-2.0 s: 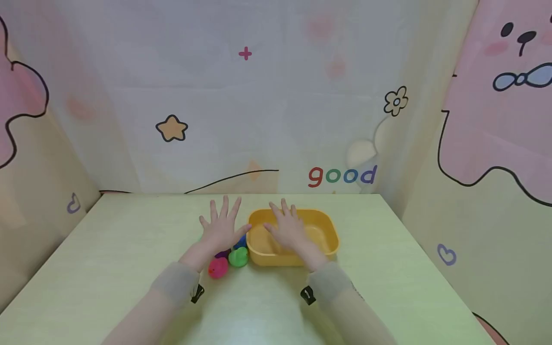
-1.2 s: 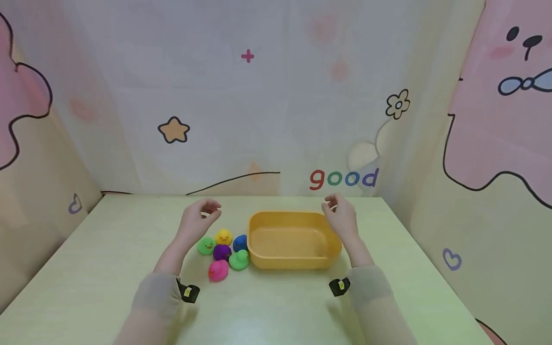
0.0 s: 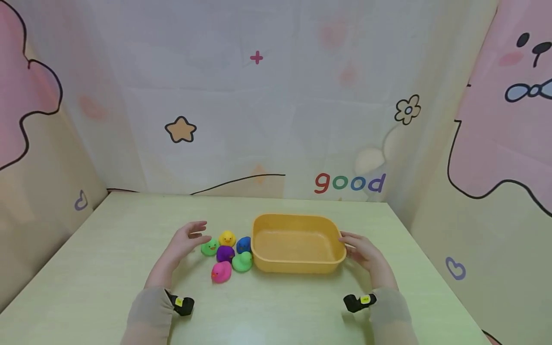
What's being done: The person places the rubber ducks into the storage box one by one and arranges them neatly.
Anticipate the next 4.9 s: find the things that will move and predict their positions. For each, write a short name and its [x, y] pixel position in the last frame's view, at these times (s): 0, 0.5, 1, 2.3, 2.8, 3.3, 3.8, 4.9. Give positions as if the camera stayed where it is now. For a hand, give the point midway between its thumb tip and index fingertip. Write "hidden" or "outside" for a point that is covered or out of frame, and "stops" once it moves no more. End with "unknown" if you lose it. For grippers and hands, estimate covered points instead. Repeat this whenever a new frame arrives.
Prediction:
green rubber duck: [210, 247] [210, 247] [210, 247] [205, 239] [204, 234] [210, 230] [228, 221] [311, 225]
left hand: [216, 225] [218, 232] [221, 239] [218, 234] [217, 228] [220, 224] [236, 216] [314, 222]

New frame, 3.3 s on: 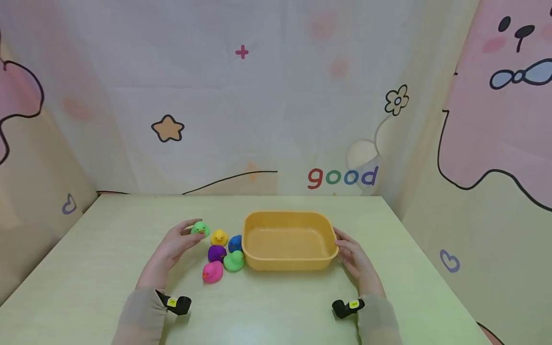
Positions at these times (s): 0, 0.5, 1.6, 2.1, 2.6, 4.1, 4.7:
green rubber duck: [201, 229] [219, 219] [303, 221] [314, 225] [312, 235] stops
left hand: [211, 223] [227, 214] [307, 217] [315, 223] [315, 231] [245, 212] [225, 222]

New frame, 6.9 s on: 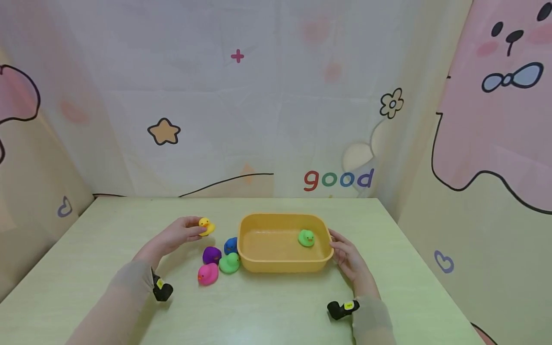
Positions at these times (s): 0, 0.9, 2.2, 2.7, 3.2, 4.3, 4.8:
yellow rubber duck: [206, 226] [216, 220] [272, 215] [284, 223] [287, 234] stops
left hand: [215, 221] [224, 215] [276, 212] [288, 220] [292, 229] [280, 230] [254, 234]

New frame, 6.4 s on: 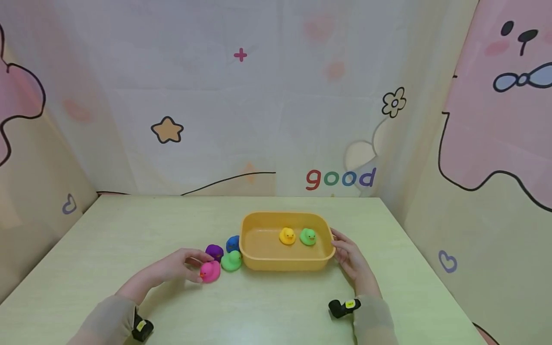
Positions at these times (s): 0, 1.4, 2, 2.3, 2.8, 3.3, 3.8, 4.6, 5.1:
pink rubber duck: [210, 271] [202, 253] [206, 232] [215, 225] [243, 213] [264, 219] [268, 225] [270, 232] [268, 235]
left hand: [217, 264] [212, 248] [215, 228] [223, 221] [250, 211] [269, 216] [274, 222] [276, 229] [274, 231]

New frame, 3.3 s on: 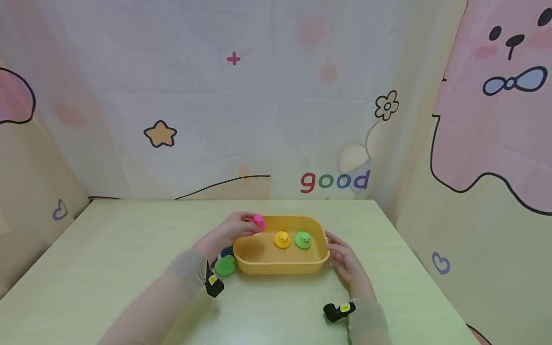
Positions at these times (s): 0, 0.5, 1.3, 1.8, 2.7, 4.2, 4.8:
pink rubber duck: [258, 223] [263, 229] [264, 236] stops
left hand: [263, 220] [268, 226] [270, 233] [269, 235] [248, 227] [219, 248] [220, 253]

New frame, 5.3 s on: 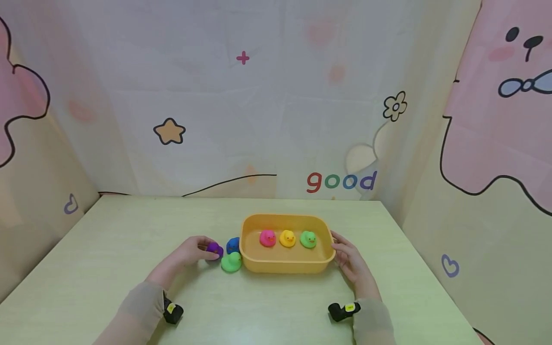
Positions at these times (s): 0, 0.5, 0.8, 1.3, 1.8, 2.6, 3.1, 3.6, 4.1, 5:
purple rubber duck: [215, 251] [212, 240] [212, 236] [212, 235] [220, 228] [251, 219] [274, 218] [297, 228] [311, 237] [313, 252]
left hand: [225, 245] [222, 235] [220, 231] [222, 230] [228, 222] [258, 215] [280, 214] [301, 224] [315, 233] [317, 250]

